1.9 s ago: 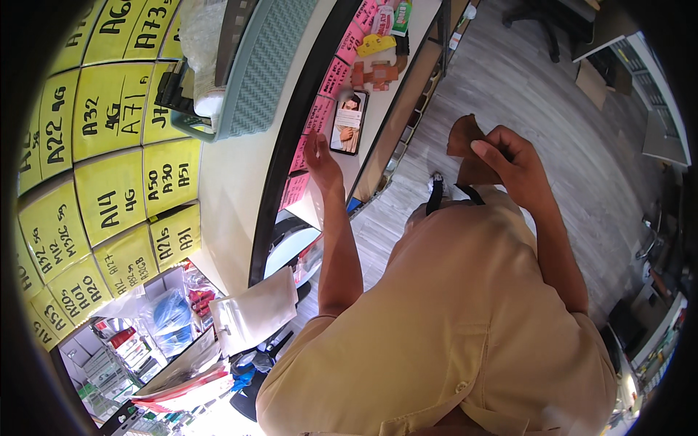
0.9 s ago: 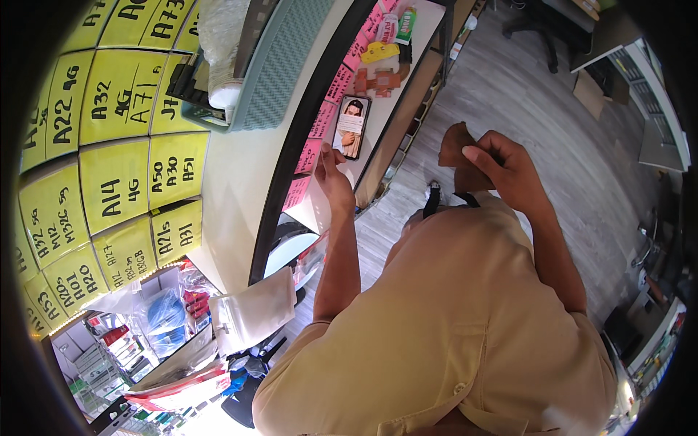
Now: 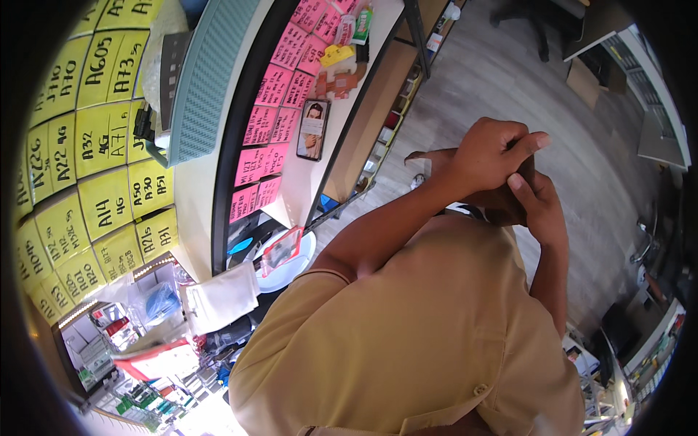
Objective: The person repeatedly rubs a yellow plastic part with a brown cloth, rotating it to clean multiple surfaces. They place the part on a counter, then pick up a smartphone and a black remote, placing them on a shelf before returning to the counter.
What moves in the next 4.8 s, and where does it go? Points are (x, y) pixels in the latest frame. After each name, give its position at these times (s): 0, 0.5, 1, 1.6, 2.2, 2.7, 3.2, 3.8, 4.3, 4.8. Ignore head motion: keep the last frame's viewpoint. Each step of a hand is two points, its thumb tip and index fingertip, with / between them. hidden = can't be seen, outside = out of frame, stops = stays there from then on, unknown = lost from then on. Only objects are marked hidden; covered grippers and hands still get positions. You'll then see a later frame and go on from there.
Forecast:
brown cloth: (504, 194) (639, 224) (636, 316) (612, 358) (593, 391) (596, 394) (596, 392) (578, 384) (594, 390) (606, 383)
left hand: (541, 141)/(518, 155) (615, 134)/(602, 140) (653, 252)/(650, 246) (627, 359)/(624, 355) (611, 381)/(612, 373) (606, 389)/(604, 386) (582, 430)/(578, 430) (584, 434)/(583, 428) (603, 392)/(600, 391) (613, 405)/(614, 402)
right hand: (513, 171)/(501, 179) (652, 219)/(639, 216) (644, 315)/(639, 313) (606, 370)/(606, 362) (588, 400)/(591, 392) (585, 405)/(589, 399) (584, 404)/(587, 396) (573, 390)/(577, 382) (586, 401)/(589, 394) (599, 393)/(600, 388)

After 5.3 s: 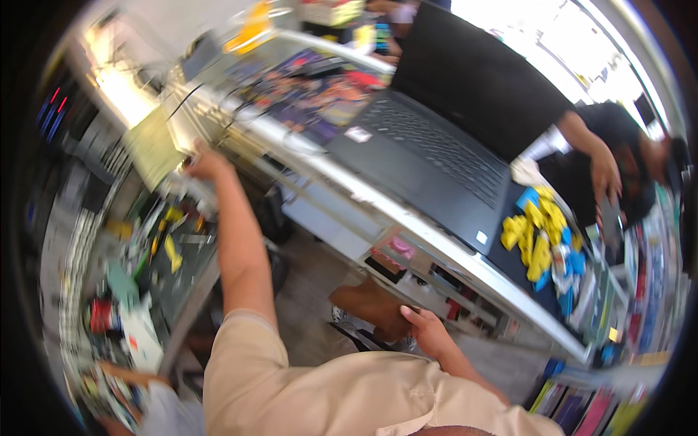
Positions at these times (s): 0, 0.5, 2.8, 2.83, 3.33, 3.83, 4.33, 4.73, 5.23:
brown cloth: (373, 305) (370, 303) (315, 292) (316, 290) (304, 272) (324, 256) (329, 265) (329, 273) (336, 266)
small black spray bottle: (189, 165) (191, 141) (304, 326) (301, 324) (291, 293) (222, 163) (156, 163) (161, 158) (166, 155)
left hand: (198, 140)/(188, 158) (203, 138)/(192, 142) (327, 310)/(303, 302) (325, 309)/(301, 300) (311, 281)/(291, 284) (222, 159)/(217, 166) (151, 146)/(136, 149) (153, 145)/(136, 155) (166, 144)/(143, 158)
right hand: (405, 309)/(394, 308) (373, 291)/(361, 289) (325, 276)/(310, 280) (323, 273)/(308, 277) (307, 253)/(298, 262) (331, 241)/(325, 248) (335, 249)/(334, 253) (334, 258)/(332, 266) (337, 252)/(332, 258)

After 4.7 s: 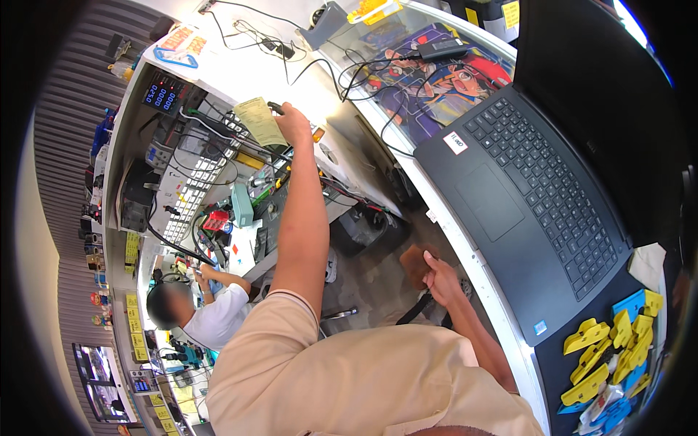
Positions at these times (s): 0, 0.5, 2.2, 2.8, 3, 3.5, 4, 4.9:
brown cloth: (417, 265) (425, 262) outside outside outside hidden hidden hidden
left hand: (283, 106)/(271, 110) (296, 106)/(275, 114) (492, 407)/(489, 403) unknown
right hand: (428, 254)/(424, 259) (431, 250)/(425, 252) outside outside unknown

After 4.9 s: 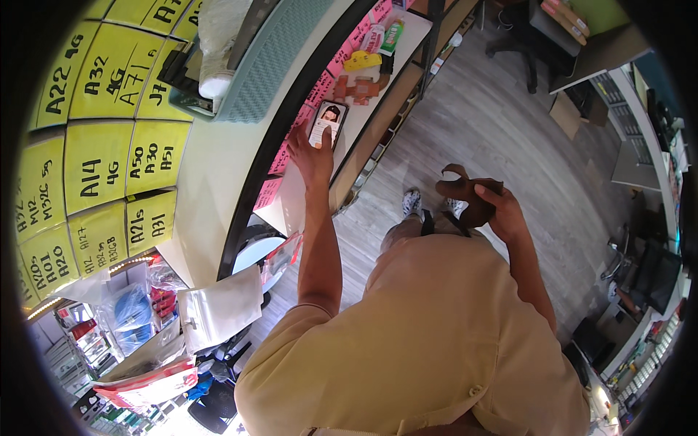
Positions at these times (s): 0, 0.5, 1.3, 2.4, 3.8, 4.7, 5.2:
brown cloth: (476, 199) (499, 202) (602, 305) (578, 378) (596, 418) (590, 405) (595, 403)
yellow plastic clamp: hidden hidden hidden hidden (594, 416) (596, 397) (589, 407)
left hand: (329, 131)/(304, 121) (319, 139)/(308, 130) (618, 248)/(609, 242) (594, 392)/(592, 392) (596, 415)/(589, 421) (595, 402)/(587, 405) (593, 407)/(584, 412)
right hand: (480, 185)/(472, 182) (513, 192)/(501, 187) (605, 320)/(600, 308) (570, 388)/(574, 383) (603, 410)/(599, 414) (600, 400)/(595, 404) (592, 404)/(583, 408)

